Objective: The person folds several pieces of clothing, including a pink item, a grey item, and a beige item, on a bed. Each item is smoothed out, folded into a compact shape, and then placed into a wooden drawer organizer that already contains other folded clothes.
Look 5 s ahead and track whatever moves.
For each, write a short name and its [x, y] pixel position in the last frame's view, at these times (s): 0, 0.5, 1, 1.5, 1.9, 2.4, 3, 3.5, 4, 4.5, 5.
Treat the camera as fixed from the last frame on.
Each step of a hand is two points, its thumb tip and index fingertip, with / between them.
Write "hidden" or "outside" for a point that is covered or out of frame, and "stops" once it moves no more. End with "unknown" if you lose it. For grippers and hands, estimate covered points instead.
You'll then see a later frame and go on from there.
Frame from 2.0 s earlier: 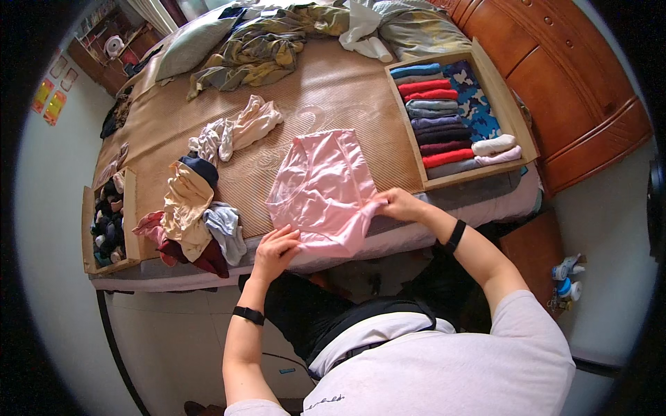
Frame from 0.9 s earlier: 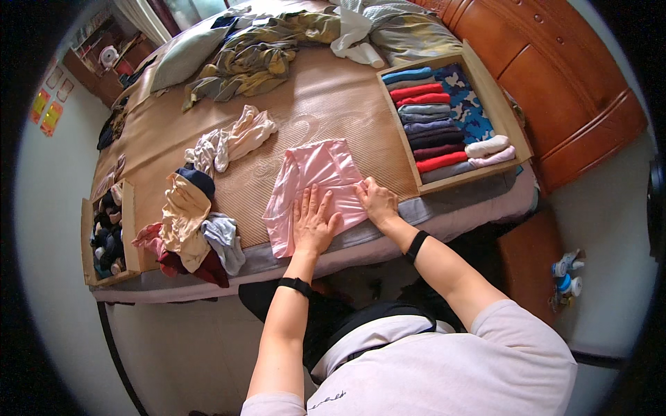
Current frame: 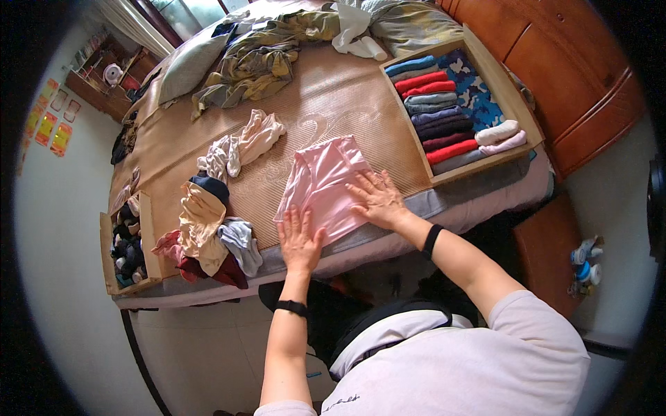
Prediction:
pink underwear: [326, 187] [328, 191] [333, 191] [335, 195] [339, 203] [332, 209] [354, 212] [362, 207] stops
left hand: [323, 229]/[307, 208] [308, 163]/[289, 149] [313, 162]/[311, 157] [337, 226]/[338, 219] [322, 219]/[319, 199] [296, 219]/[288, 210] [331, 248]/[331, 245] [346, 233]/[342, 225] [329, 192]/[339, 197] [345, 178]/[349, 180] [341, 179]/[342, 172]
right hand: [353, 208]/[349, 184] [363, 207]/[357, 183] [365, 208]/[361, 179] [377, 189]/[374, 172] [370, 195]/[369, 179] [363, 198]/[372, 174] [378, 169]/[379, 160] [372, 171]/[373, 159] [377, 178]/[367, 164] [373, 186]/[362, 167] [368, 179]/[365, 171]

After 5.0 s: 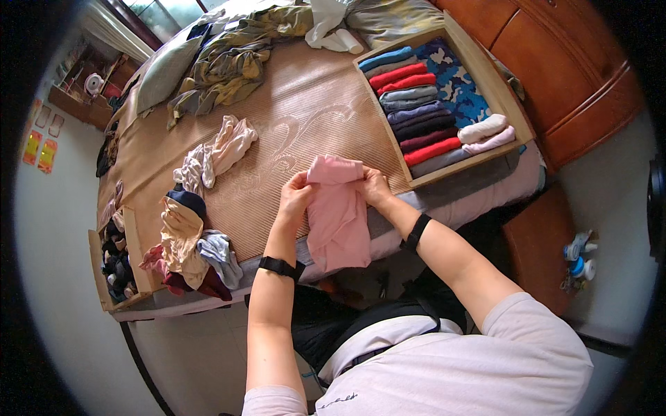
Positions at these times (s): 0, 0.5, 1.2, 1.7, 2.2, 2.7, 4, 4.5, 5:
left hand: [317, 185]/[318, 177] [324, 188]/[330, 174] [321, 247]/[306, 228] [335, 226]/[333, 222] [329, 263]/[338, 239] [329, 229]/[321, 223] [326, 245]/[324, 239] [315, 216]/[305, 214] [344, 225]/[331, 202]
right hand: [346, 183]/[342, 173] [356, 189]/[347, 190] [361, 226]/[361, 214] [353, 237]/[353, 233] [379, 255]/[358, 246] [360, 223]/[366, 217] [358, 232]/[346, 220] [348, 197]/[355, 194] [338, 212]/[335, 194]

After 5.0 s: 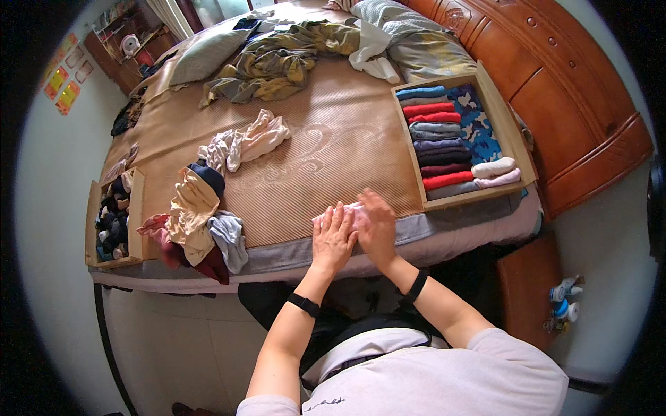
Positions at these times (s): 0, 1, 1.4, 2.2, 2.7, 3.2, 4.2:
pink underwear: [352, 214] [352, 224] [362, 231] [356, 225] [354, 216] [354, 225] [348, 225]
left hand: [355, 234]/[349, 210] [355, 252]/[357, 243] [356, 237]/[350, 229] [349, 220]/[349, 223] [343, 216]/[346, 216] [347, 241]/[344, 236] [329, 235]/[324, 242]
right hand: [356, 219]/[357, 202] [364, 228]/[365, 229] [368, 236]/[375, 234] [359, 226]/[367, 220] [349, 235]/[351, 228] [361, 230]/[362, 225] [361, 239]/[368, 236]

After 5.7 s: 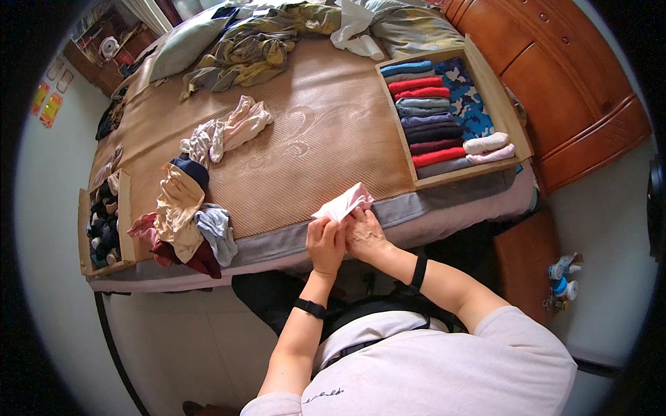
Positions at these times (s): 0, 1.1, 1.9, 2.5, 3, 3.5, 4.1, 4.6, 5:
pink underwear: [344, 204] [349, 209] [356, 206] [346, 206] [365, 231] [459, 104] [469, 138] [498, 134] [484, 133]
left hand: [341, 224]/[335, 222] [336, 221]/[335, 220] [349, 215]/[342, 205] [349, 224]/[335, 199] [359, 238]/[355, 221] [337, 238]/[319, 210] [339, 238]/[320, 210] [342, 239]/[326, 210] [232, 231]/[219, 223]
right hand: [345, 236]/[338, 219] [378, 232]/[373, 221] [372, 215]/[372, 213] [359, 218]/[356, 195] [373, 236]/[367, 202] [475, 111]/[466, 103] [473, 141]/[474, 140] [469, 143]/[467, 137] [367, 217]/[360, 208]

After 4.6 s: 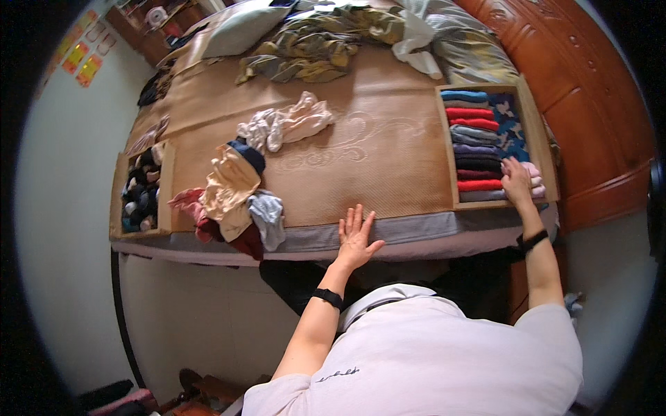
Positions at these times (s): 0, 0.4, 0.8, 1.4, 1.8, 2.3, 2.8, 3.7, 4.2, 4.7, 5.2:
light grey underwear: [266, 216] [262, 209] [340, 211] [375, 209] [377, 214] [364, 233] [368, 229] [327, 199] [369, 182] [361, 187] [365, 205]
left hand: [379, 243]/[368, 215] [276, 221]/[264, 213] [324, 216]/[331, 204] [325, 221]/[329, 217] [363, 221]/[351, 207] [310, 214]/[309, 209] [324, 259]/[326, 255] [242, 229]/[241, 220] [380, 252]/[381, 241] [308, 193]/[304, 190] [316, 213]/[310, 205]
right hand: [503, 173]/[501, 166] [406, 227]/[401, 218] [393, 226]/[388, 213] [419, 200]/[417, 189] [389, 235]/[390, 218] [429, 232]/[422, 221] [434, 242]/[424, 233] [385, 127]/[375, 120] [420, 153]/[408, 141] [391, 237]/[396, 230] [399, 251]/[402, 245]

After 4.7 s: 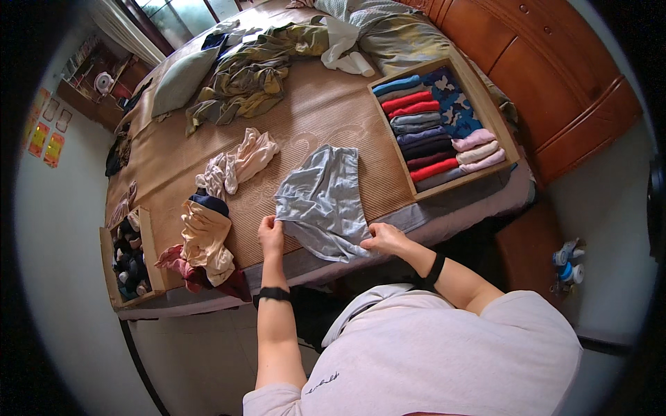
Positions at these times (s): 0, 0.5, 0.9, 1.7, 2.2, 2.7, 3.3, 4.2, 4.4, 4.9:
light grey underwear: [326, 202] [331, 219] [337, 241] [314, 261] [298, 270] [298, 231] [330, 203] [326, 216] [319, 204] [332, 217]
left hand: [278, 219]/[275, 217] [288, 238]/[282, 230] [344, 200]/[335, 183] [226, 264]/[229, 261] [214, 273]/[212, 270] [247, 159]/[247, 148] [316, 238]/[306, 216] [302, 266]/[299, 261] [293, 249]/[289, 247] [310, 257]/[304, 257]
right hand: [366, 243]/[371, 235] [375, 255]/[379, 248] [377, 289]/[380, 271] [382, 264]/[391, 252] [367, 276]/[357, 259] [364, 235]/[368, 235] [390, 236]/[392, 234] [386, 230]/[374, 229] [361, 199]/[362, 203] [376, 204]/[384, 204]

